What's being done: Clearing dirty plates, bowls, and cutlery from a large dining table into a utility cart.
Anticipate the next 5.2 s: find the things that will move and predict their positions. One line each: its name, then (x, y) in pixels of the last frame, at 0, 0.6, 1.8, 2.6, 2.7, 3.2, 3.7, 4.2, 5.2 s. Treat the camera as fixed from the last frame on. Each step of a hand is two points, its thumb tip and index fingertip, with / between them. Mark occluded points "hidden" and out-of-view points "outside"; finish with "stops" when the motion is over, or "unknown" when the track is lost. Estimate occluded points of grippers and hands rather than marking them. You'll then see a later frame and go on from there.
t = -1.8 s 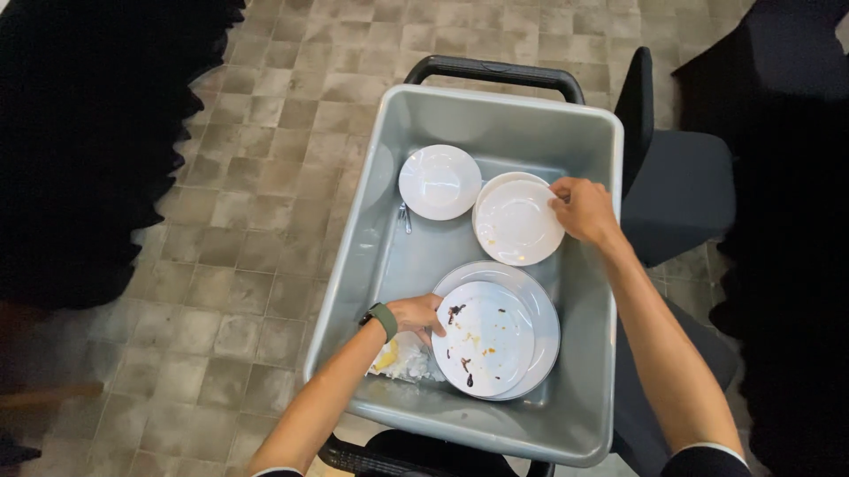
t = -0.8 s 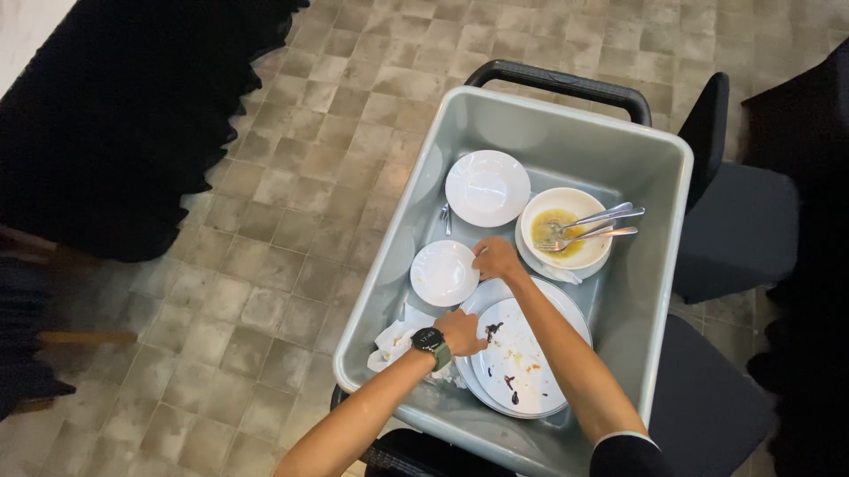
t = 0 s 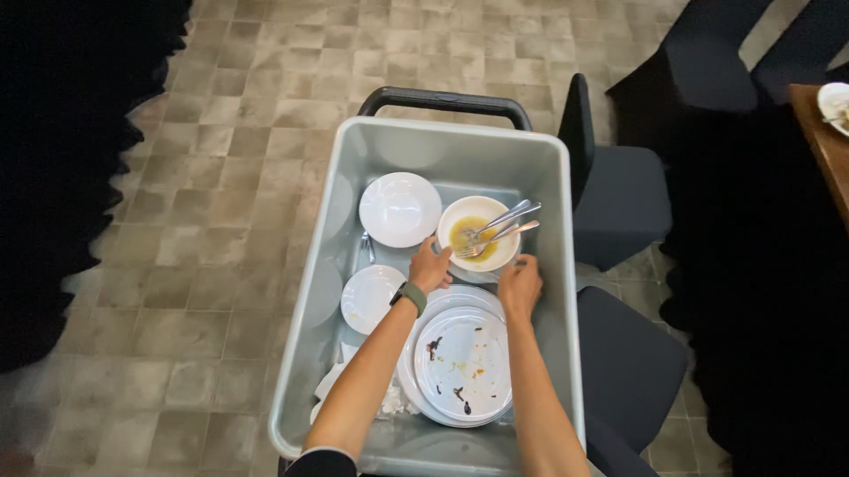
white bowl with yellow broth: (478, 233) (480, 244) (492, 246) (396, 201) (388, 205) (371, 218) (359, 228) (356, 255) (381, 277)
shallow white dish: (478, 274) (486, 284) (498, 286) (428, 311) (413, 338) (420, 339) (466, 239) (418, 220) (361, 230)
bunch of metal spoons and forks: (494, 232) (494, 232) (494, 232) (494, 232) (494, 232) (494, 232) (494, 232) (494, 232) (387, 285)
white paper napkin: (478, 277) (478, 277) (478, 277) (443, 335) (419, 358) (347, 397) stops
left hand: (450, 252)/(438, 240) (453, 257)/(443, 240) (462, 262)/(462, 248) (361, 227)/(357, 209) (354, 230)/(349, 212) (338, 246)/(336, 227) (327, 260)/(323, 240) (322, 288)/(317, 269) (342, 300)/(334, 275)
right hand: (510, 264)/(518, 257) (499, 278)/(516, 266) (508, 270)/(518, 261) (463, 301)/(461, 276) (453, 316)/(446, 288) (464, 318)/(460, 295) (494, 243)/(494, 227) (444, 229)/(448, 216) (414, 285)/(396, 260)

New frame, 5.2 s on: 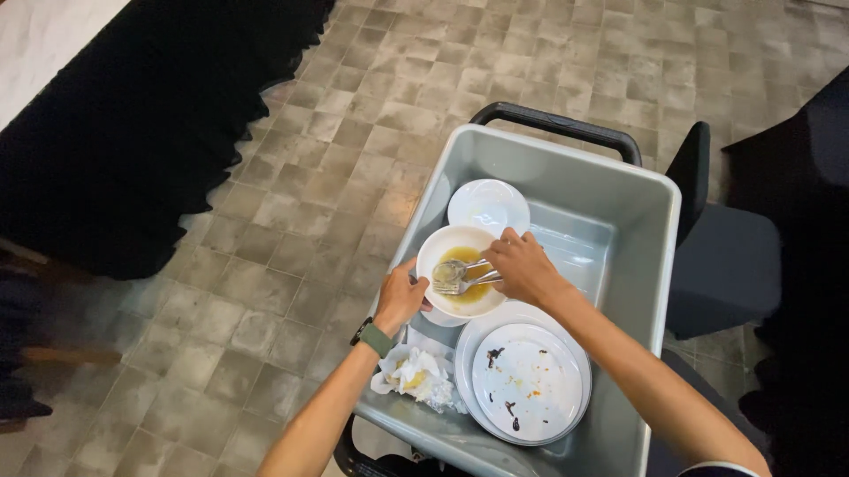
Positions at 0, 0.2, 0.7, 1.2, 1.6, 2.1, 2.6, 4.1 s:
white bowl with yellow broth: (463, 270) (466, 278) (471, 286) (474, 286) (476, 285) (477, 284) (474, 282) (485, 281)
bunch of metal spoons and forks: (471, 277) (475, 282) (486, 283) (493, 287) (497, 285) (496, 296) stops
long thin metal spoon: hidden hidden hidden hidden hidden (522, 284) (542, 280) (513, 265)
left hand: (424, 281)/(421, 257) (427, 287)/(427, 262) (432, 295)/(434, 270) (435, 297)/(437, 273) (436, 295)/(437, 270) (437, 294)/(440, 269) (434, 293)/(438, 270) (444, 291)/(450, 268)
right hand: (495, 284)/(484, 256) (502, 282)/(496, 276) (515, 287)/(511, 285) (519, 298)/(514, 290) (529, 294)/(520, 282) (553, 288)/(536, 268) (573, 277)/(565, 266) (566, 284)/(563, 276)

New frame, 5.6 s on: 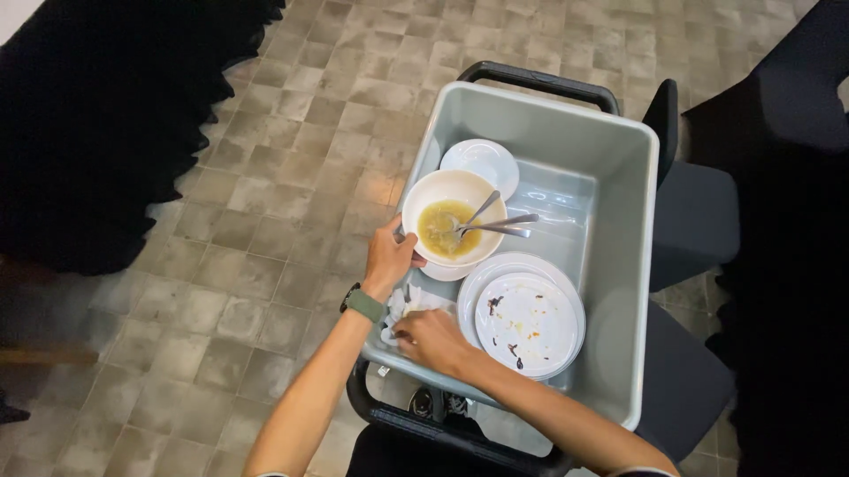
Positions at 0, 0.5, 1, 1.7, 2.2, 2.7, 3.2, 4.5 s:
white bowl with yellow broth: (454, 217) (451, 225) (455, 244) (444, 254) (442, 284) (433, 295) (430, 295) (412, 257)
bunch of metal spoons and forks: (486, 225) (486, 225) (478, 251) (477, 247) (499, 228) (457, 215) (442, 211) hidden
left hand: (414, 237)/(414, 213) (411, 242)/(410, 217) (417, 250)/(418, 226) (407, 264)/(407, 236) (404, 296)/(403, 269) (397, 305)/(392, 275) (395, 305)/(388, 275) (382, 276)/(376, 253)
right hand: (405, 342)/(397, 333) (489, 293)/(487, 273) (512, 263)/(497, 243) (503, 244)/(501, 243) (536, 228)/(530, 231) (481, 224)/(472, 229) (453, 228)/(443, 233) (436, 222)/(438, 222)

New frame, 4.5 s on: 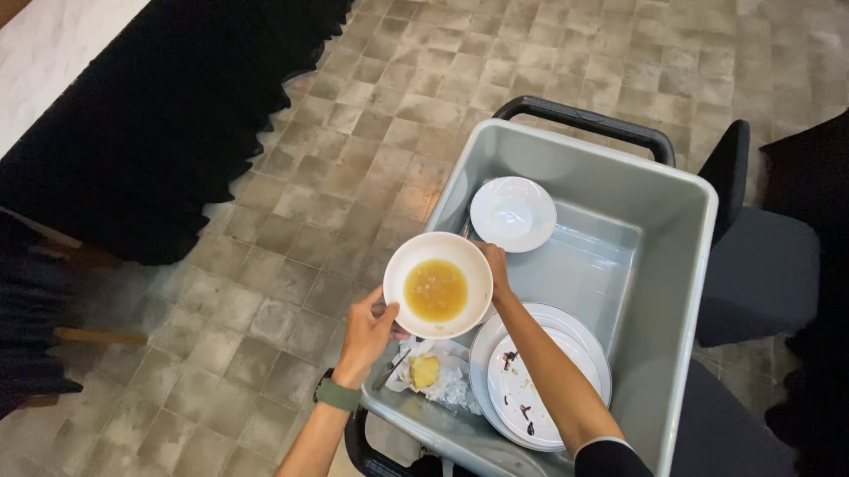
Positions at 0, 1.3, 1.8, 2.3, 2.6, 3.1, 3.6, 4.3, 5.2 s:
white bowl with yellow broth: (438, 285) (495, 278) (471, 275) (479, 265) (474, 259) (474, 259) hidden hidden hidden
left hand: (397, 306)/(395, 282) (465, 263)/(450, 253) (458, 278)/(452, 269) (466, 298)/(465, 283) (495, 316)/(497, 301) outside outside unknown
right hand: (461, 254)/(464, 253) (535, 279)/(529, 261) (505, 276)/(503, 260) (509, 265)/(512, 251) (525, 276)/(534, 258) outside outside unknown

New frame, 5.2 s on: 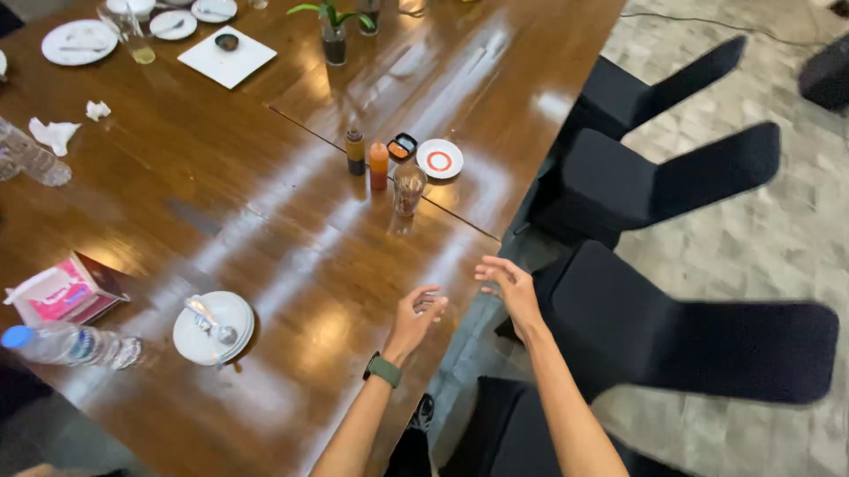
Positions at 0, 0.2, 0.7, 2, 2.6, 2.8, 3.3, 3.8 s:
white saucer with red ring: (439, 159) (439, 159) (439, 159) (416, 179) (426, 189) (428, 200) (365, 284) outside
black two-compartment sauce dish: (402, 146) (402, 146) (402, 146) (362, 159) (371, 151) (373, 125) (329, 203) (197, 448)
left hand: (443, 303)/(441, 290) (441, 268)/(439, 261) (431, 230)/(426, 228) (415, 225)/(400, 226) (422, 237)/(407, 239) (421, 248)/(404, 250) (361, 332)/(343, 332) outside
right hand: (493, 269)/(485, 260) (486, 227)/(478, 222) (451, 169)/(445, 168) (377, 162)/(364, 142) (382, 163)/(368, 142) (384, 141)/(370, 115) (350, 215)/(316, 188) (234, 440)/(164, 439)

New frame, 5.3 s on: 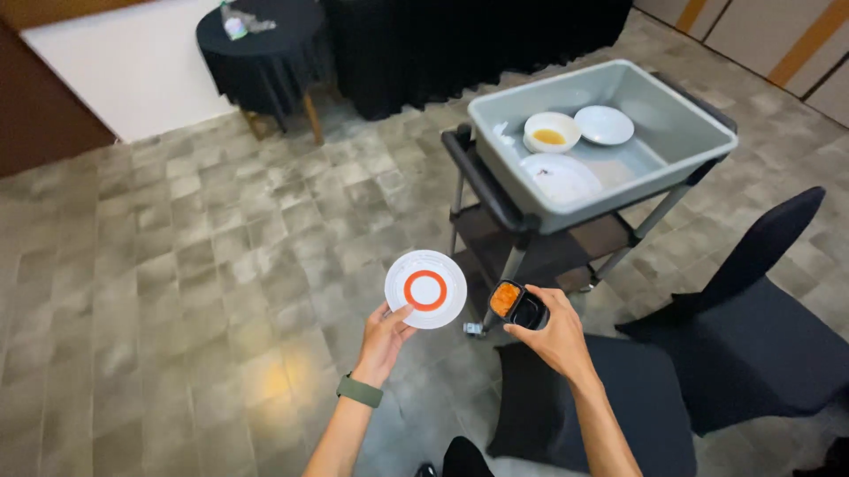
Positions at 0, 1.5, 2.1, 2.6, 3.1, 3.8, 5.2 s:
white bowl with yellow broth: (552, 133) (552, 133) (552, 133) (478, 114) (478, 116) (481, 105) (490, 102)
white saucer with red ring: (426, 289) (455, 99) (491, 116) (546, 143) (537, 162) (525, 164) hidden
black two-compartment sauce dish: (517, 305) (456, 161) (456, 134) stops
left hand: (406, 306)/(407, 293) (439, 100)/(445, 102) (474, 111)/(482, 118) (472, 151)/(474, 149) (464, 164)/(472, 145) (467, 158)/(473, 139) (474, 152)/(483, 135)
right hand: (510, 328)/(531, 287) (449, 176)/(470, 163) (500, 126)/(502, 129) (552, 155)/(558, 150) (545, 172)/(555, 164) (532, 172)/(542, 168) (527, 165)/(521, 165)

